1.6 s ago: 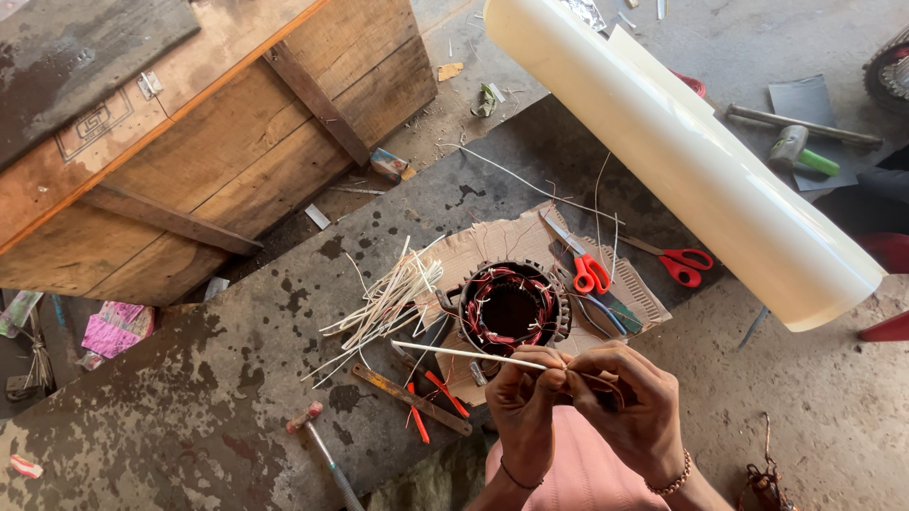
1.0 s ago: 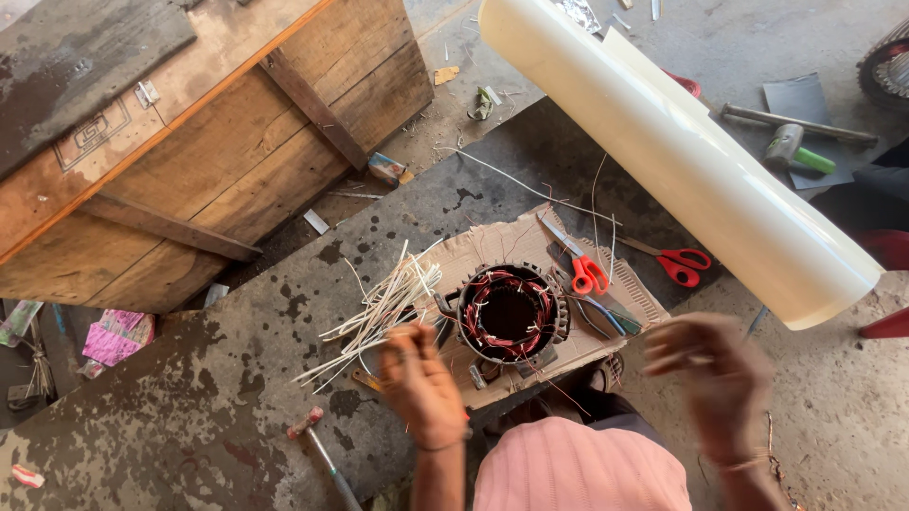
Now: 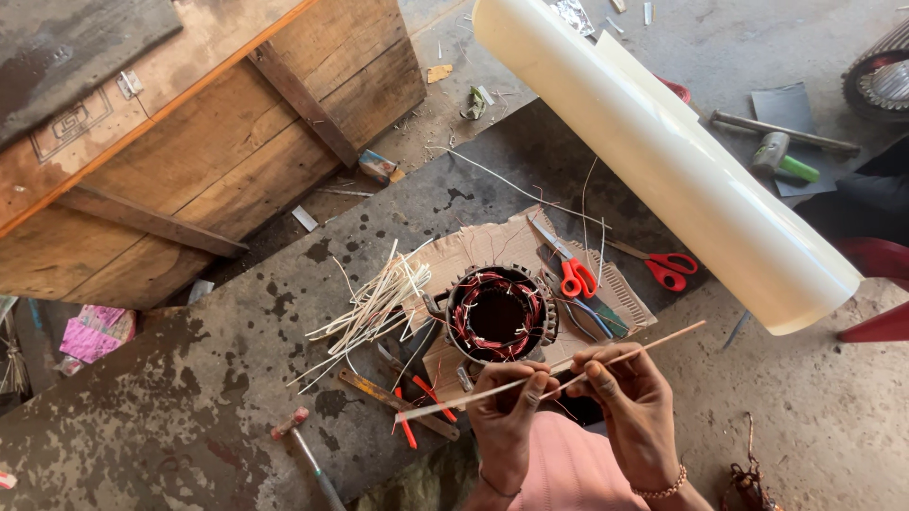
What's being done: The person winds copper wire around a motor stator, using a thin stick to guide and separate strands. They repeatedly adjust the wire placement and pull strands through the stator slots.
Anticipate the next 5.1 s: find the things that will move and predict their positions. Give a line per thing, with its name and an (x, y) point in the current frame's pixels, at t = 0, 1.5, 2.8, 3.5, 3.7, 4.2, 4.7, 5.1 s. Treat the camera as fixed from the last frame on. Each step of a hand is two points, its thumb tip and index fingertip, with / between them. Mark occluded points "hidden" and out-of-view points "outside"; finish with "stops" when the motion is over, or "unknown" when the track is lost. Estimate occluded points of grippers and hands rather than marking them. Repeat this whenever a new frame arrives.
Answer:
thin copper-coloured wire stick: (625, 355) (695, 372) (699, 400) (684, 382) (684, 394) (682, 383) (674, 398) (664, 402)
white insulation sleeve: (476, 396) (517, 353) (506, 347) (488, 347) (491, 350) (503, 363) (505, 405) (502, 413)
left hand: (538, 374)/(530, 368) (542, 361)/(551, 358) (546, 365)/(551, 358) (539, 367)/(545, 360) (542, 370)/(548, 364) (564, 386)/(558, 367) (561, 405)/(560, 387) (561, 409)/(560, 393)
right hand: (596, 368)/(592, 360) (589, 378)/(589, 364) (581, 382)/(585, 367) (580, 381)/(583, 368) (579, 381)/(582, 368) (583, 375)/(582, 363) (577, 404)/(575, 392) (577, 404)/(580, 397)

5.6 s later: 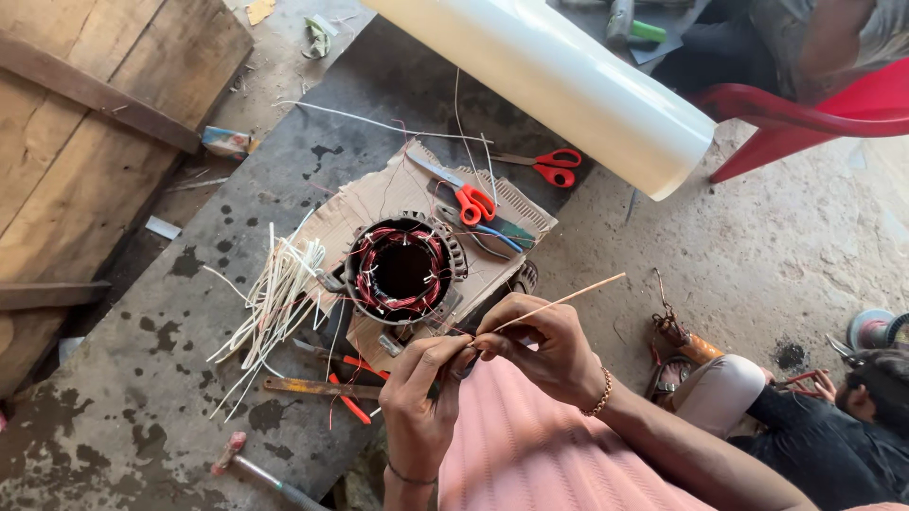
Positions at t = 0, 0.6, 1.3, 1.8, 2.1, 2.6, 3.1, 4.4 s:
thin copper-coloured wire stick: (551, 305) (515, 294) (535, 340) (522, 346) (527, 344) (526, 342) (524, 342) (517, 336)
white insulation sleeve: (423, 378) (405, 375) (432, 373) (434, 374) (443, 369) (434, 372) stops
left hand: (467, 353)/(462, 336) (456, 342)/(450, 326) (478, 358)/(473, 349) (479, 358)/(476, 347) (492, 355)/(488, 345) (486, 355)/(482, 344) stops
right hand: (485, 342)/(485, 334) (486, 355)/(490, 344) (498, 359)/(499, 348) (504, 359)/(505, 347) (513, 358)/(509, 342) (519, 355)/(516, 340) (508, 354)/(505, 337) (507, 348)/(501, 334)

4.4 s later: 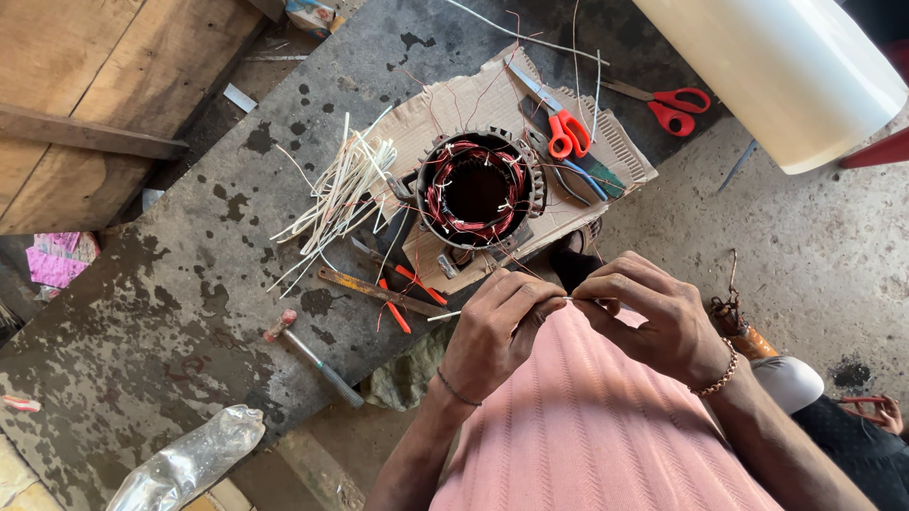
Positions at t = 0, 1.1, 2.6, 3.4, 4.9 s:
thin copper-coloured wire stick: (596, 299) (607, 293) (595, 295) (595, 296) (550, 294)
white insulation sleeve: (494, 308) (509, 298) (493, 301) (493, 302) (449, 303)
left hand: (560, 306)/(558, 293) (571, 301)/(569, 288) (559, 310)/(559, 289) (553, 309)/(561, 288) (504, 295)/(500, 284)

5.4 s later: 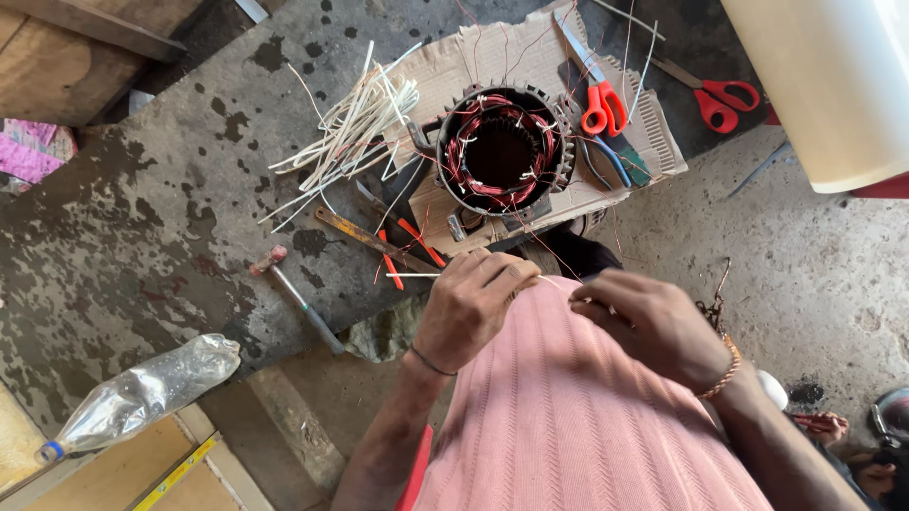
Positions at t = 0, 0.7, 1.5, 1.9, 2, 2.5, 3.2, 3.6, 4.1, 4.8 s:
thin copper-coloured wire stick: (571, 292) (763, 241) (739, 280) (741, 302) (740, 297) (706, 246) (685, 239) (704, 247) (894, 133) outside
white insulation sleeve: (466, 275) (502, 269) (525, 279) (525, 279) (529, 279) (521, 281) (516, 277) (525, 274) (645, 197) (627, 60)
left hand: (528, 281)/(527, 268) (540, 261)/(537, 249) (566, 280)/(564, 261) (569, 276)/(568, 257) (571, 279)/(568, 259) (563, 278)/(559, 257) (556, 276)/(553, 257) (576, 275)/(577, 257) (681, 190)/(684, 167) (695, 54)/(685, 23)
right hand: (584, 314)/(585, 294) (681, 258)/(675, 248) (623, 271)/(628, 253) (621, 270)/(625, 253) (613, 273)/(622, 257) (617, 269)/(615, 250) (606, 268)/(601, 251) (617, 272)/(612, 255) outside outside

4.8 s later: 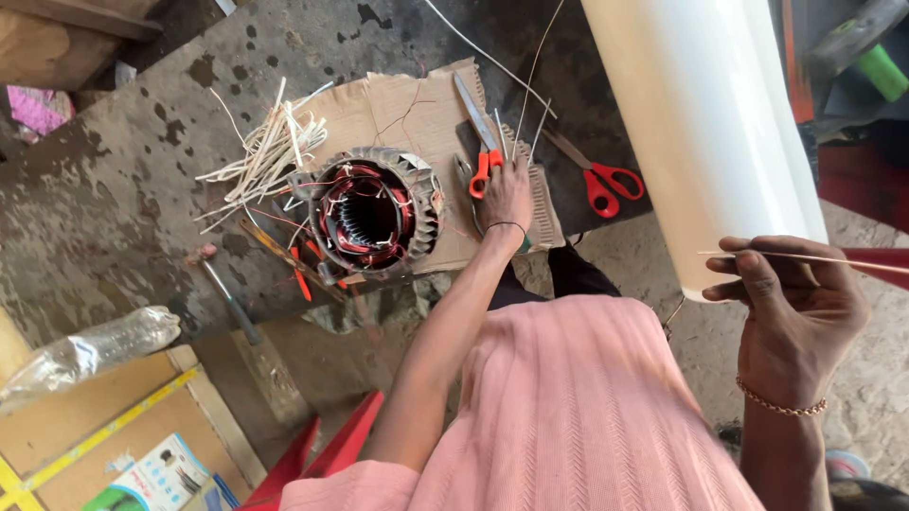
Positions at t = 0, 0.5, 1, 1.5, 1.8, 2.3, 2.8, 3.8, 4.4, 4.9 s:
thin copper-coloured wire stick: (810, 258) (743, 267) (519, 385) (475, 407) (481, 400) (482, 402) (483, 423) (474, 374) (470, 341) (471, 339)
white insulation sleeve: (501, 142) (481, 157) stops
white insulation sleeve: (540, 131) (490, 166) (407, 210) (402, 236) (399, 240) (380, 253) (381, 265) (373, 263) (363, 259) (366, 270)
left hand: (532, 165)/(525, 133) (514, 189)/(520, 187) (373, 293)/(365, 249) (339, 317)/(340, 286) (342, 319)/(341, 288) (342, 323)/(332, 303) (345, 329)/(334, 312) (359, 333)/(344, 317) (355, 328)/(339, 308) (368, 326)/(351, 310)
right hand: (751, 249)/(757, 245) (663, 251)/(669, 250) (438, 332)/(463, 324) (394, 344)/(412, 345) (400, 337)/(421, 338) (399, 329)/(421, 332) (399, 338)/(417, 338) (404, 346)/(403, 330) (405, 336)/(406, 314) (406, 331)/(403, 315)

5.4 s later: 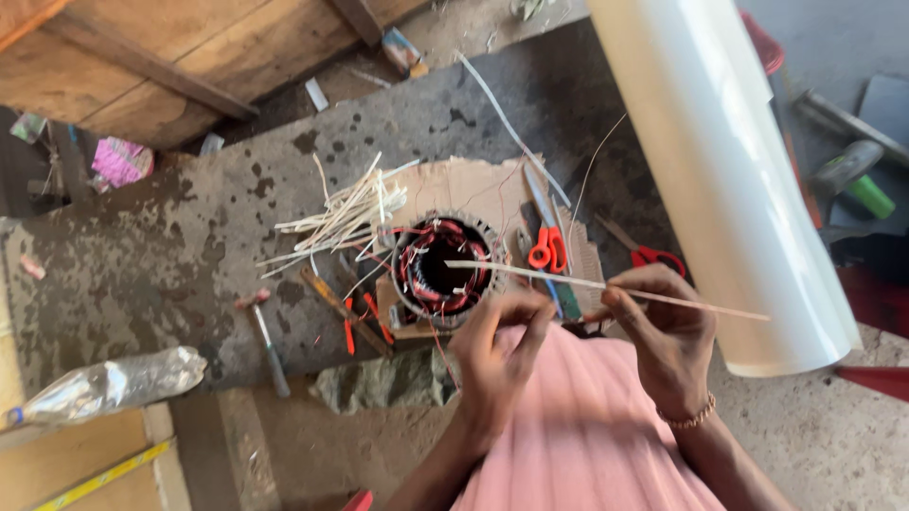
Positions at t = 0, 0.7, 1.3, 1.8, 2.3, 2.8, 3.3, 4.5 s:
thin copper-coloured wire stick: (689, 304) (687, 307) (695, 321) (626, 300) (589, 330) (590, 333) (591, 340) (593, 344)
white insulation sleeve: (525, 271) (523, 327) (528, 332) (491, 321) (499, 331) (502, 332) (505, 339) (503, 343)
left hand: (558, 311)/(541, 299) (585, 328)/(581, 306) (593, 335)/(589, 312) (564, 324)/(558, 308) (570, 341)/(570, 320) (572, 344)/(573, 325) (574, 349)/(577, 329) (573, 354)/(573, 333)
right hand: (612, 295)/(611, 286) (630, 317)/(623, 307) (627, 329)/(619, 316) (638, 334)/(644, 314) (596, 340)/(596, 321) (595, 342)/(595, 323) (595, 346)/(596, 327) (598, 349)/(602, 334)

